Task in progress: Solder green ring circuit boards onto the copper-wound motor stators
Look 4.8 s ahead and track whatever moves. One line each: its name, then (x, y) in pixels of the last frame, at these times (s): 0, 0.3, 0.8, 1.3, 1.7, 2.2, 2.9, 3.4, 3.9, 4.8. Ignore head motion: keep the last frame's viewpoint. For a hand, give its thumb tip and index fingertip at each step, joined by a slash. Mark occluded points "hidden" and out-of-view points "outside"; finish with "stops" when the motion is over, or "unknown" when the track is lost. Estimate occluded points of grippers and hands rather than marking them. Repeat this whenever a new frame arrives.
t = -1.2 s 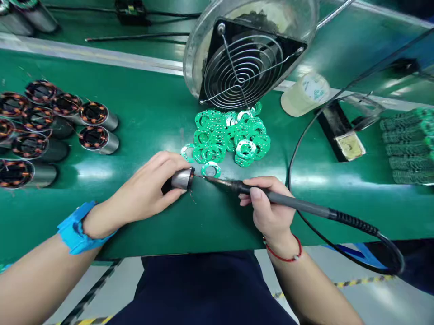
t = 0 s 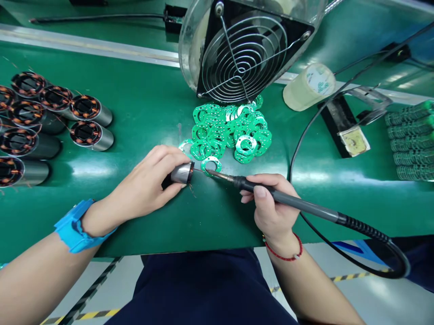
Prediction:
soldering iron: (281, 197) (274, 203) (255, 198) (256, 197) (265, 225) (262, 237) (264, 235) (266, 236) (270, 237) (270, 237)
copper-wound motor stator: (179, 173) (180, 174) (178, 172) (181, 190) (183, 187) stops
green ring circuit board: (211, 166) (211, 166) (211, 166) (224, 177) (210, 175) stops
left hand: (183, 177)/(190, 166) (184, 177)/(191, 166) (183, 179)/(188, 161) (184, 200)/(188, 179) (183, 193)/(192, 181) (185, 189)/(195, 177) stops
right hand: (252, 183)/(246, 179) (244, 186)/(251, 178) (234, 187)/(228, 170) (220, 189)/(237, 163) (239, 210)/(237, 199) (234, 215)/(232, 212) (237, 216)/(235, 209) (239, 216)/(238, 209) (245, 218)/(243, 210) (243, 219)/(241, 210)

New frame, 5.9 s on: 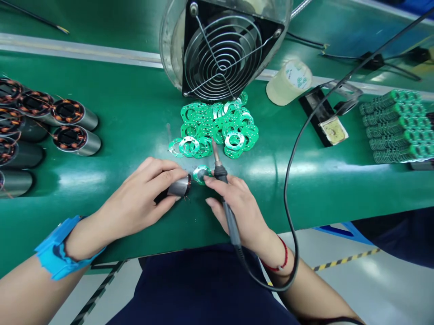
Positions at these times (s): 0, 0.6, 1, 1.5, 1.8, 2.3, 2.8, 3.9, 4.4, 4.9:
soldering iron: (227, 203) (233, 202) (233, 189) (208, 202) (208, 194) (214, 211) (263, 227) (212, 191) (203, 210) (257, 216)
copper-wound motor stator: (178, 186) (174, 186) (187, 193) (188, 193) (184, 193) (182, 195) (185, 193) (189, 184) (184, 191) (188, 188)
green ring circuit board: (201, 175) (208, 180) (192, 186) (187, 193) (187, 190) (183, 193) (187, 190) (192, 182) (184, 191) (191, 186)
left hand: (176, 188)/(190, 177) (179, 193)/(181, 174) (187, 200)/(193, 181) (171, 184)/(175, 189) (175, 182)/(176, 188) (178, 180)/(175, 187) (179, 180)/(175, 187) (176, 189)/(181, 183) (182, 181)/(177, 187) (177, 180)/(174, 187)
right hand: (210, 197)/(199, 184) (214, 194)/(211, 179) (201, 184)/(201, 164) (186, 200)/(176, 178) (185, 197)/(175, 177) (195, 196)/(177, 185) (233, 218)/(220, 200) (194, 191)/(185, 165) (189, 201)/(169, 184) (230, 208)/(219, 185)

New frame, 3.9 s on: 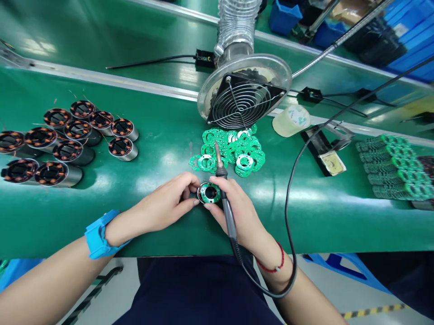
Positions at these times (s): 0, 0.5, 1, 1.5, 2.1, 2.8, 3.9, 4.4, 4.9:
soldering iron: (226, 202) (220, 216) (266, 222) (265, 226) (225, 203) (218, 219) (258, 218) (223, 202) (232, 206)
green ring circuit board: (210, 192) (203, 199) (207, 196) (207, 195) (209, 195) (204, 190) (208, 194) (209, 195) (203, 196)
left hand: (195, 197)/(199, 192) (202, 191)/(197, 195) (197, 189)/(193, 195) (196, 188)/(193, 195) (190, 192)/(195, 187) (201, 193)/(197, 194) (195, 186)/(193, 193) (202, 190)/(203, 187) (205, 193)/(217, 188)
right hand: (209, 200)/(206, 177) (207, 208)/(197, 191) (244, 216)/(236, 196) (241, 219)/(239, 196) (207, 202)/(203, 178) (204, 208)/(191, 192) (238, 209)/(239, 188) (205, 202)/(204, 182) (201, 208)/(212, 183)

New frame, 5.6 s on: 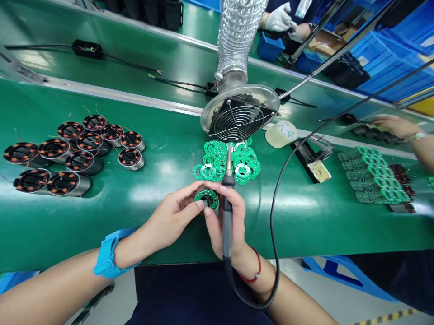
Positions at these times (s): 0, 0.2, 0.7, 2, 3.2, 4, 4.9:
soldering iron: (228, 212) (244, 215) (243, 207) (228, 213) (228, 216) (228, 212) (229, 211)
copper-wound motor stator: (205, 200) (202, 201) (208, 199) (198, 194) (199, 205) (194, 199) (191, 196)
green ring circuit board: (207, 200) (204, 200) hidden hidden (198, 202) (191, 196) (191, 198)
left hand: (208, 200)/(216, 182) (207, 199)/(210, 182) (189, 201)/(220, 188) (193, 201)/(204, 182) (206, 192)/(213, 192) (200, 187)/(208, 187) (193, 190)/(199, 179)
right hand: (209, 208)/(219, 187) (221, 205)/(226, 191) (220, 200)/(224, 187) (217, 202)/(205, 199) (210, 204)/(206, 192) (202, 203)/(202, 187) (210, 198)/(213, 185)

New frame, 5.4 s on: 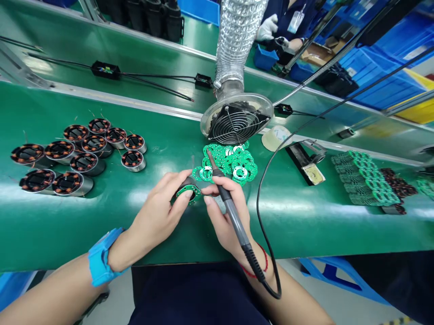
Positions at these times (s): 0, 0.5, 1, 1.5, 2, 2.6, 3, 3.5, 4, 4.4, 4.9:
soldering iron: (229, 204) (226, 203) (224, 208) (233, 197) (230, 202) (231, 204) (289, 203) (292, 198) (242, 205) (214, 186) (260, 221)
copper-wound motor stator: (188, 190) (191, 197) (193, 195) (195, 189) (199, 197) (197, 192) (190, 92) (169, 105) stops
green ring circuit board: (188, 194) (191, 200) (193, 194) (196, 198) (199, 202) (197, 195) (190, 87) (168, 101) stops
copper-wound motor stator: (134, 161) (134, 161) (134, 161) (134, 161) (134, 161) (134, 161) (134, 161) (134, 161) (173, 195) (186, 199) (196, 202)
green ring circuit board: hidden hidden hidden hidden hidden hidden hidden hidden hidden (206, 178) (214, 187)
left hand: (189, 188)/(194, 172) (196, 193)/(202, 181) (199, 192)/(209, 189) (192, 195)/(195, 171) (202, 200)/(203, 181) (199, 193)/(196, 179) (188, 94)/(183, 98) (160, 115)/(151, 124) (175, 199)/(176, 195) (191, 204)/(192, 190) (198, 205)/(208, 193)
right hand: (206, 197)/(209, 179) (201, 204)/(210, 178) (198, 205)/(205, 184) (211, 193)/(211, 180) (206, 197)/(210, 183) (212, 205)/(216, 186) (274, 188)/(271, 180) (278, 191)/(277, 177) (228, 198)/(225, 188) (208, 187)/(201, 178) (243, 207)/(237, 193)

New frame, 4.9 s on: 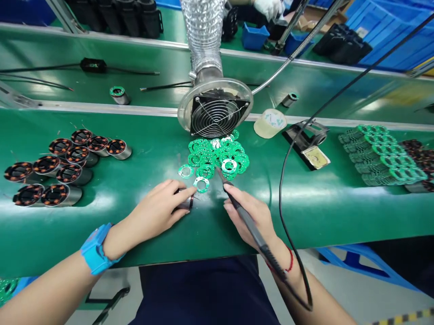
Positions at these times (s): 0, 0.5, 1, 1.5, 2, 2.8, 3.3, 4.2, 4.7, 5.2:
soldering iron: (244, 215) (247, 207) (250, 207) (252, 212) (233, 212) (211, 215) (207, 207) (233, 222) (218, 212) (208, 204)
copper-wound motor stator: (184, 200) (181, 193) (182, 193) (183, 194) (181, 195) (190, 202) (190, 203) (190, 204) (190, 203) (193, 197)
green ring circuit board: (201, 184) (201, 184) (201, 184) (201, 184) (201, 184) (196, 202) (192, 203) (192, 203) (193, 203) (196, 197)
left hand: (185, 204)/(196, 191) (188, 199)/(188, 184) (188, 198)/(189, 185) (188, 197)/(191, 184) (190, 199)/(187, 185) (179, 197)/(185, 194) (185, 195)/(185, 201) (183, 191)/(180, 197) (182, 192)/(181, 197) (184, 199)/(184, 198)
right hand: (228, 202)/(219, 188) (228, 202)/(226, 198) (229, 201)/(227, 197) (228, 203)/(229, 195) (216, 204)/(212, 189) (193, 210)/(191, 186) (190, 211)/(185, 187) (216, 218)/(207, 205) (205, 205)/(199, 186) (193, 203)/(188, 184)

